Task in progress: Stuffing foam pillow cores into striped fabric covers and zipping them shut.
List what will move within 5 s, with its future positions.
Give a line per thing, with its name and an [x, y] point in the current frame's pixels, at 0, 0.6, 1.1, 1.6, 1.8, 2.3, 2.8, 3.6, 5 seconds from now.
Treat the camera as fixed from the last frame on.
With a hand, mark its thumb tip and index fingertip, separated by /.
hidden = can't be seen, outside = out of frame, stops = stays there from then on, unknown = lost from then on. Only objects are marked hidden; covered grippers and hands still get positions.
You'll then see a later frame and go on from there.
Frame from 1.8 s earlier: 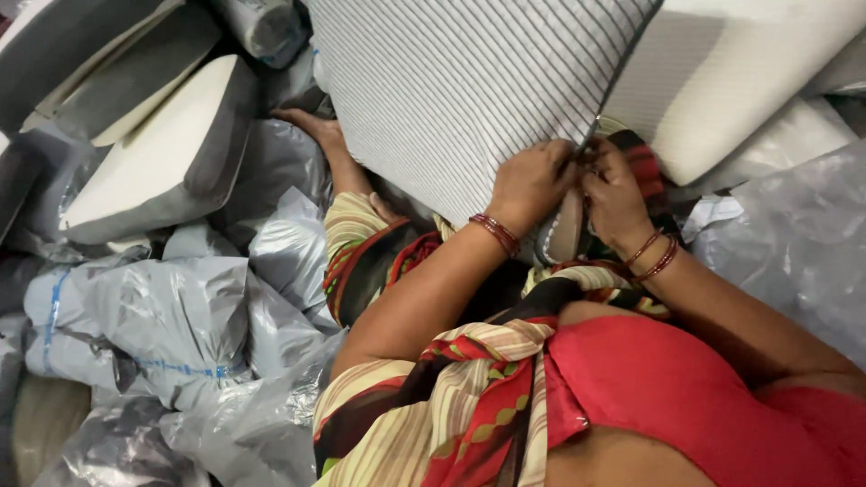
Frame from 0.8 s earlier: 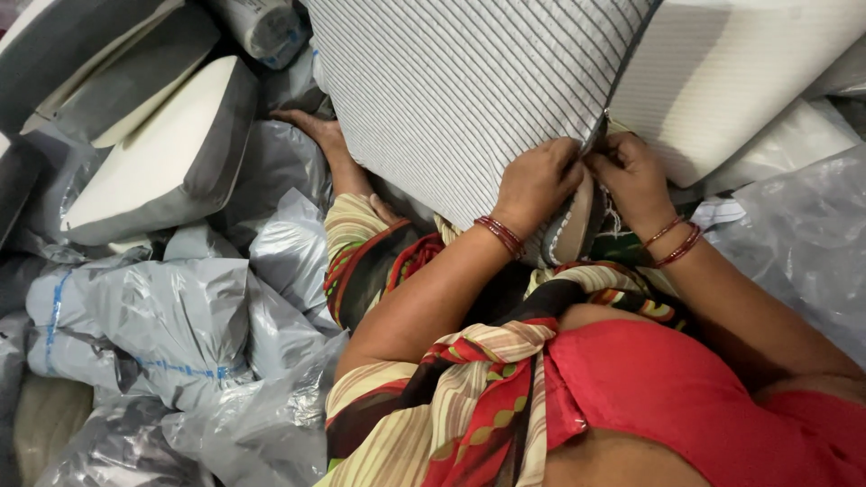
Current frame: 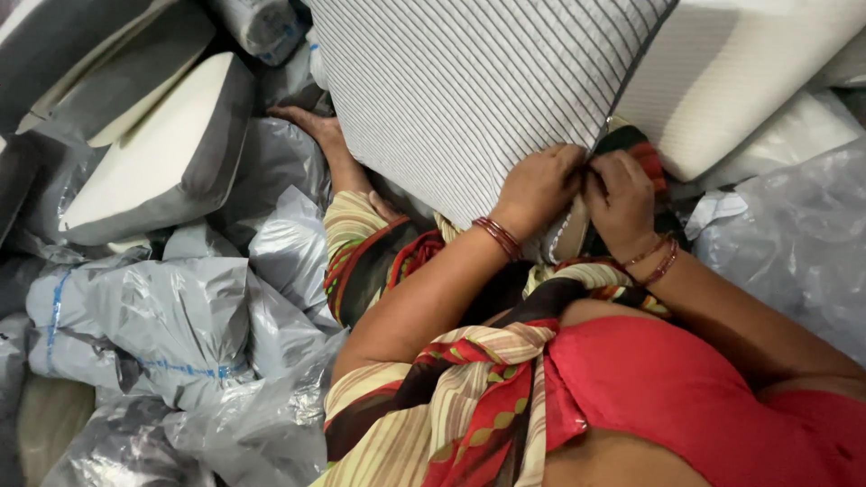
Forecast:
striped zippered pillow: [487, 88] [487, 88] [488, 88] [493, 87] [491, 90] [486, 90] [480, 91] [477, 104] [476, 104]
left hand: [580, 172]/[576, 162] [582, 164]/[578, 155] [585, 168]/[573, 165] [590, 175]/[579, 167] [589, 173]/[580, 167] [598, 182]/[576, 168] [583, 180]/[572, 172] [559, 187]/[551, 179] [566, 180]/[558, 167]
right hand: [591, 175]/[594, 167] [592, 177]/[594, 165] [598, 208]/[591, 193] [615, 142]/[621, 135] [621, 151]/[620, 143] [618, 159]/[621, 150] [601, 169]/[597, 159] [567, 184]/[581, 183] [594, 176]/[597, 167]

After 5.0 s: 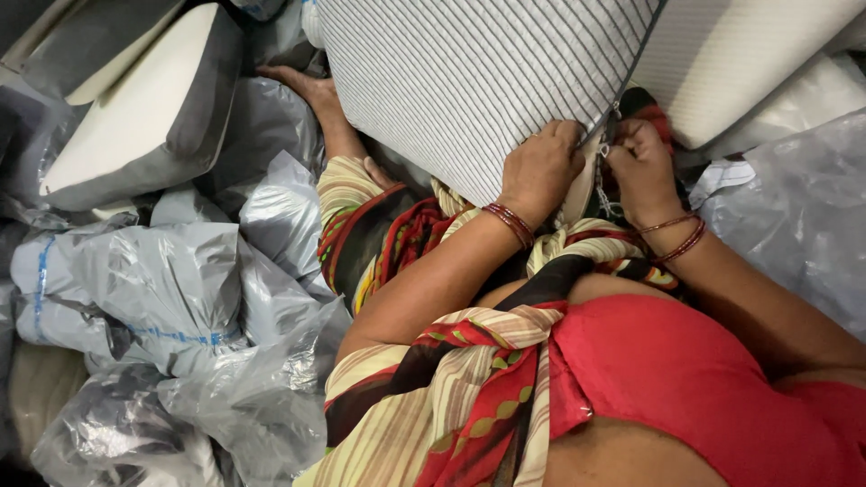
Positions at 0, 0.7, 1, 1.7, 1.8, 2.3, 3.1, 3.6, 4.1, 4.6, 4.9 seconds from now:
striped zippered pillow: [483, 68] [496, 68] [503, 69] [500, 73] [501, 71] [505, 71] [494, 76] [505, 70] [505, 72] stops
left hand: [581, 154]/[572, 140] [584, 156]/[579, 144] [608, 169]/[598, 161] [603, 155]/[596, 149] [602, 158]/[596, 149] [605, 170]/[600, 160] [606, 163]/[593, 159] [610, 173]/[603, 161] [615, 168]/[606, 159] [603, 176]/[585, 164] [597, 171]/[583, 168]
right hand: [609, 149]/[613, 139] [602, 174]/[600, 157] [602, 167]/[601, 151] [620, 168]/[622, 159] [619, 170]/[622, 160] [614, 174]/[612, 164] [617, 205]/[605, 189] [634, 147]/[642, 140] [633, 160]/[641, 162] [632, 155]/[643, 156] [628, 164]/[626, 154]

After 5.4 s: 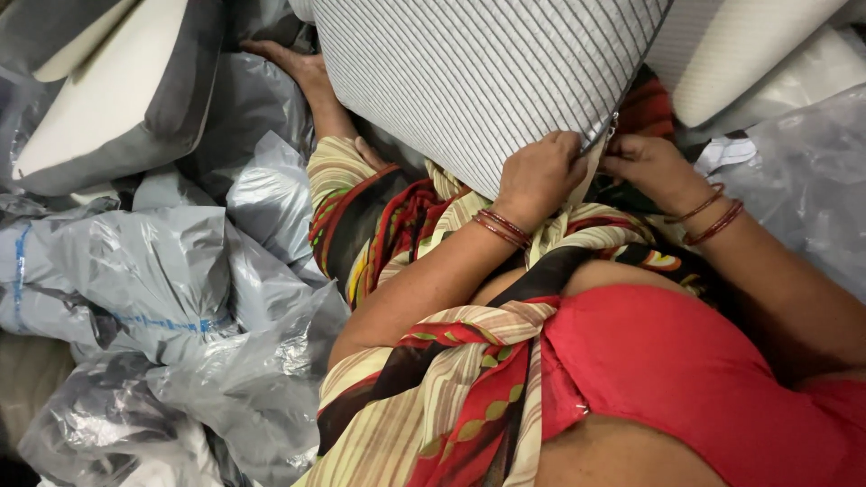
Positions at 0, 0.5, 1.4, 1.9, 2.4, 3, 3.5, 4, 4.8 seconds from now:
striped zippered pillow: [484, 64] [490, 63] [512, 95] [489, 103] [532, 96] [516, 98] [509, 99] stops
left hand: [586, 161]/[572, 152] [584, 161]/[573, 149] [594, 211]/[554, 203] [551, 220]/[531, 219] [594, 226]/[570, 219] [576, 196]/[561, 193] [574, 222]/[566, 204] [563, 212]/[557, 198] [574, 223]/[561, 210]
right hand: [605, 165]/[599, 167] [604, 154]/[596, 149] [606, 192]/[627, 191] [581, 213]/[583, 186] [602, 221]/[603, 200] [598, 224]/[605, 209] [592, 231]/[591, 208] [588, 242]/[575, 214] [605, 185]/[617, 180]

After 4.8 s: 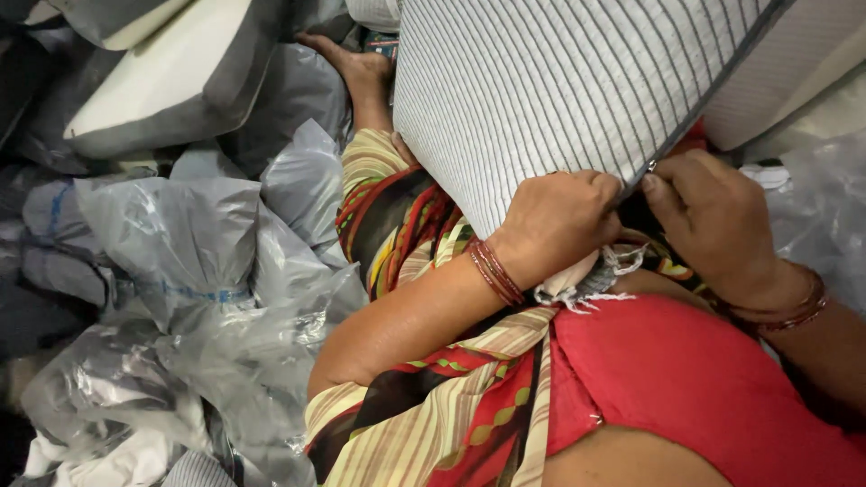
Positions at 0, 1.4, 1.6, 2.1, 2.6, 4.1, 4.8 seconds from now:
striped zippered pillow: [564, 95] [563, 39] [534, 23] [390, 114] [352, 83] [351, 11] outside
left hand: [614, 217]/[601, 203] [598, 223]/[597, 160] [579, 195]/[568, 119] [498, 214]/[499, 180] [420, 158]/[395, 123] [518, 30]/[520, 5] [555, 31]/[539, 0]
right hand: [649, 182]/[662, 178] [744, 103]/[763, 62] [684, 8]/outside [443, 128]/[366, 93] [490, 124]/[462, 85] [649, 168]/[632, 46] outside

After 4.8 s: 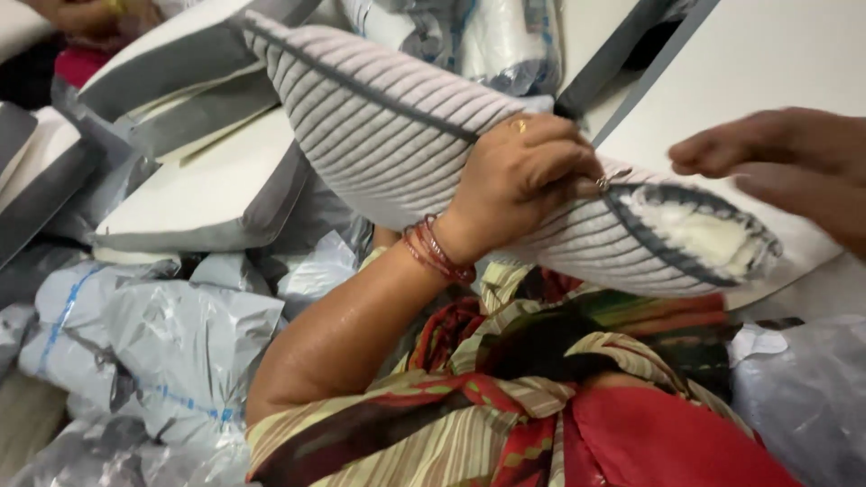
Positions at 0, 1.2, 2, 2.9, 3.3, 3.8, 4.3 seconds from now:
striped zippered pillow: [474, 156] [471, 167] [492, 162] [489, 162] [495, 164] [497, 167] [485, 153]
left hand: [597, 194]/[589, 176] [606, 204]/[600, 184] [623, 202]/[618, 183] [631, 212]/[626, 192] [631, 219]/[621, 193] [626, 218]/[619, 190] [624, 205]/[617, 181]
right hand: [741, 178]/[710, 177] [633, 213]/[640, 194] [654, 273]/[626, 241] [664, 238]/[660, 190] [651, 215]/[645, 176] [683, 207]/[664, 184] [713, 204]/[673, 177]

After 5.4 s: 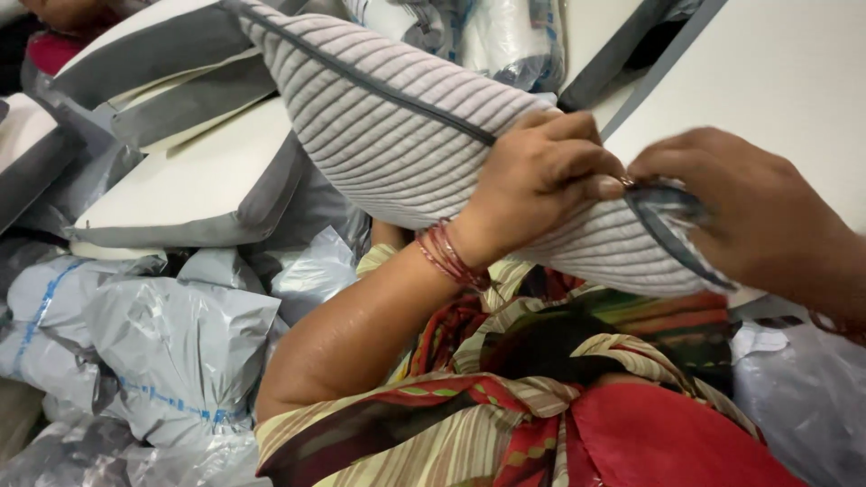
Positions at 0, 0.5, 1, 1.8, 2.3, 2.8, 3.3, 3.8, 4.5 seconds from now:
striped zippered pillow: [474, 149] [478, 151] [452, 135] [439, 135] [431, 139] [433, 136] [448, 149] [454, 148] [465, 152]
left hand: [628, 187]/[617, 168] [630, 188]/[617, 171] [594, 165]/[575, 152] [589, 176]/[577, 170] [573, 178]/[565, 165] [576, 176]/[568, 163] [591, 202]/[579, 187] [607, 213]/[595, 201] [618, 229]/[616, 216]
right hand: [659, 212]/[646, 169] [649, 204]/[645, 163] [686, 219]/[670, 163] [653, 267]/[650, 195] [650, 270]/[654, 225] [669, 258]/[667, 205] [695, 292]/[692, 267] [700, 242]/[684, 195] [668, 243]/[671, 210]

